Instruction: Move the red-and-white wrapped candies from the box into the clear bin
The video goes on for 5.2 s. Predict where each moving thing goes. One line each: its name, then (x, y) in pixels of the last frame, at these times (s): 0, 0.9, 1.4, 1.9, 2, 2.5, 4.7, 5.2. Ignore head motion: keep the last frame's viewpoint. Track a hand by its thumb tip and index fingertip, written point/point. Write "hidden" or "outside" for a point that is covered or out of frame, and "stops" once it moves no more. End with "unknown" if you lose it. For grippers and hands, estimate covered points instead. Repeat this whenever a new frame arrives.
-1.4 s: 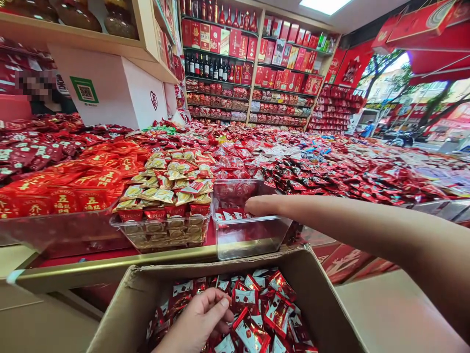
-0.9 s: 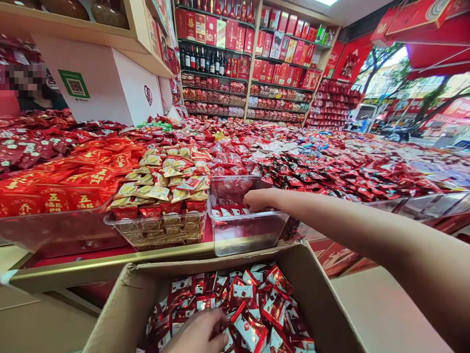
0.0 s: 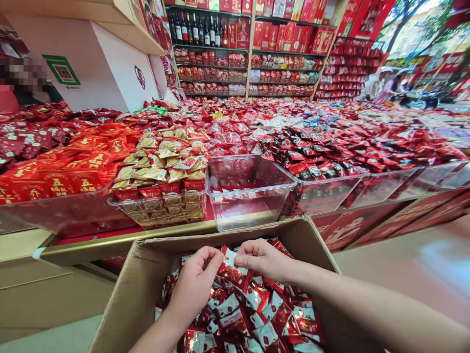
red-and-white wrapped candy: (230, 263) (232, 257) (232, 255) (234, 253) (234, 256) (233, 250) (220, 211) (220, 211)
left hand: (225, 253)/(226, 261) (217, 244)/(232, 244) (230, 259)/(222, 237) (232, 260)/(228, 250) (229, 258)/(224, 254) (238, 265)/(235, 250) (237, 334)/(235, 315) (232, 271)/(234, 275)
right hand: (235, 260)/(241, 266) (243, 257)/(237, 257) (241, 249)/(240, 251) (239, 255)/(247, 257) (239, 260)/(243, 259) (239, 260)/(243, 250) (223, 190)/(223, 191) (246, 259)/(242, 258)

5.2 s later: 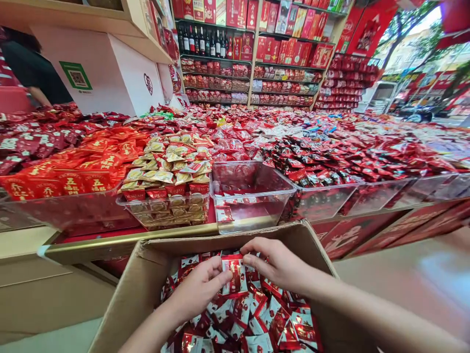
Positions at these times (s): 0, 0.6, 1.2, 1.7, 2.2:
red-and-white wrapped candy: (233, 272) (236, 256) (229, 259) (251, 174) (237, 208)
left hand: (233, 272)/(236, 277) (225, 253)/(234, 261) (233, 260)/(219, 234) (224, 254)/(226, 249) (233, 270)/(233, 270)
right hand: (248, 261)/(244, 260) (242, 260)/(241, 257) (238, 267)/(240, 240) (261, 184)/(264, 181) (239, 210)/(239, 205)

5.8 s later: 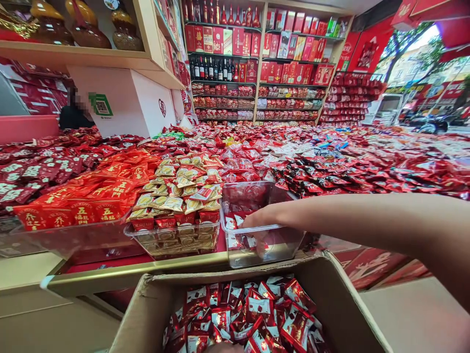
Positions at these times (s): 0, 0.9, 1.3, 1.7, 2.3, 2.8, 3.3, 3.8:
red-and-white wrapped candy: hidden hidden hidden hidden (250, 317) (247, 314) (240, 327) (267, 310)
right hand: (252, 234)/(253, 233) (253, 252)/(252, 247) (250, 246)/(250, 239) (284, 279)/(283, 274) (257, 326)/(260, 329) (255, 323)/(255, 325) (258, 352)/(246, 342) (289, 319)/(284, 325)

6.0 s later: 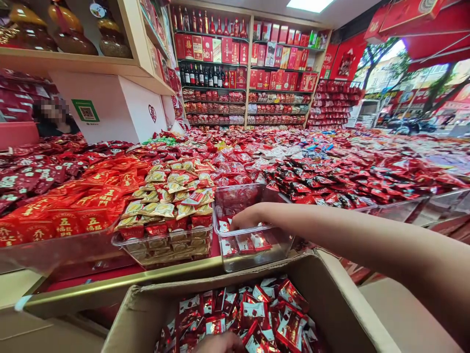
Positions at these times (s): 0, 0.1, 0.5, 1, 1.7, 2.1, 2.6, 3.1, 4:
red-and-white wrapped candy: hidden hidden hidden hidden hidden hidden (235, 348) (242, 320) (264, 231)
right hand: (239, 246)/(234, 245) (243, 246)/(233, 243) (249, 239)/(245, 237) unknown

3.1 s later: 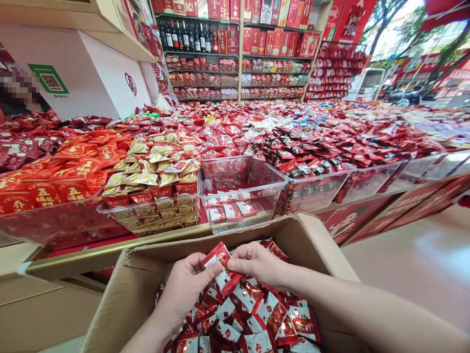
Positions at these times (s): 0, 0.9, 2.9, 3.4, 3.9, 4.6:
red-and-white wrapped candy: (221, 268) (234, 187) hidden (252, 206) stops
red-and-white wrapped candy: hidden hidden hidden (204, 270) (217, 265) (224, 264)
left hand: (224, 265)/(219, 266) (201, 249)/(214, 255) unknown
right hand: (228, 264)/(234, 273) (251, 208)/(247, 208) (208, 223)/(203, 228) (213, 275)/(219, 281) (227, 251)/(227, 271) (228, 267)/(234, 268)

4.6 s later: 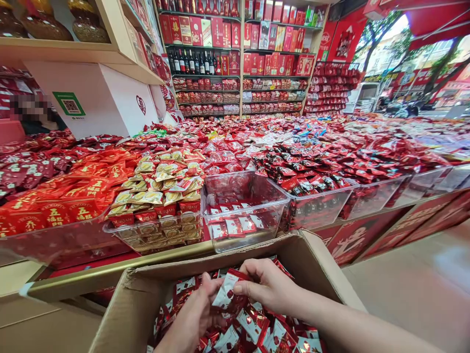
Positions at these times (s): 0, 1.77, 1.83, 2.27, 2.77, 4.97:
red-and-white wrapped candy: (229, 290) (237, 207) (236, 207) (236, 207) (243, 206) (243, 206)
red-and-white wrapped candy: hidden (231, 306) (231, 306) (231, 306) (215, 278) hidden
left hand: (221, 285)/(237, 283) (236, 316)/(243, 305) (236, 315)/(243, 305) (236, 317)/(242, 304) (218, 286)/(228, 273) unknown
right hand: (233, 293)/(239, 293) (238, 219)/(240, 218) (241, 220)/(244, 217) (240, 224)/(247, 222) (221, 191)/(219, 195) unknown

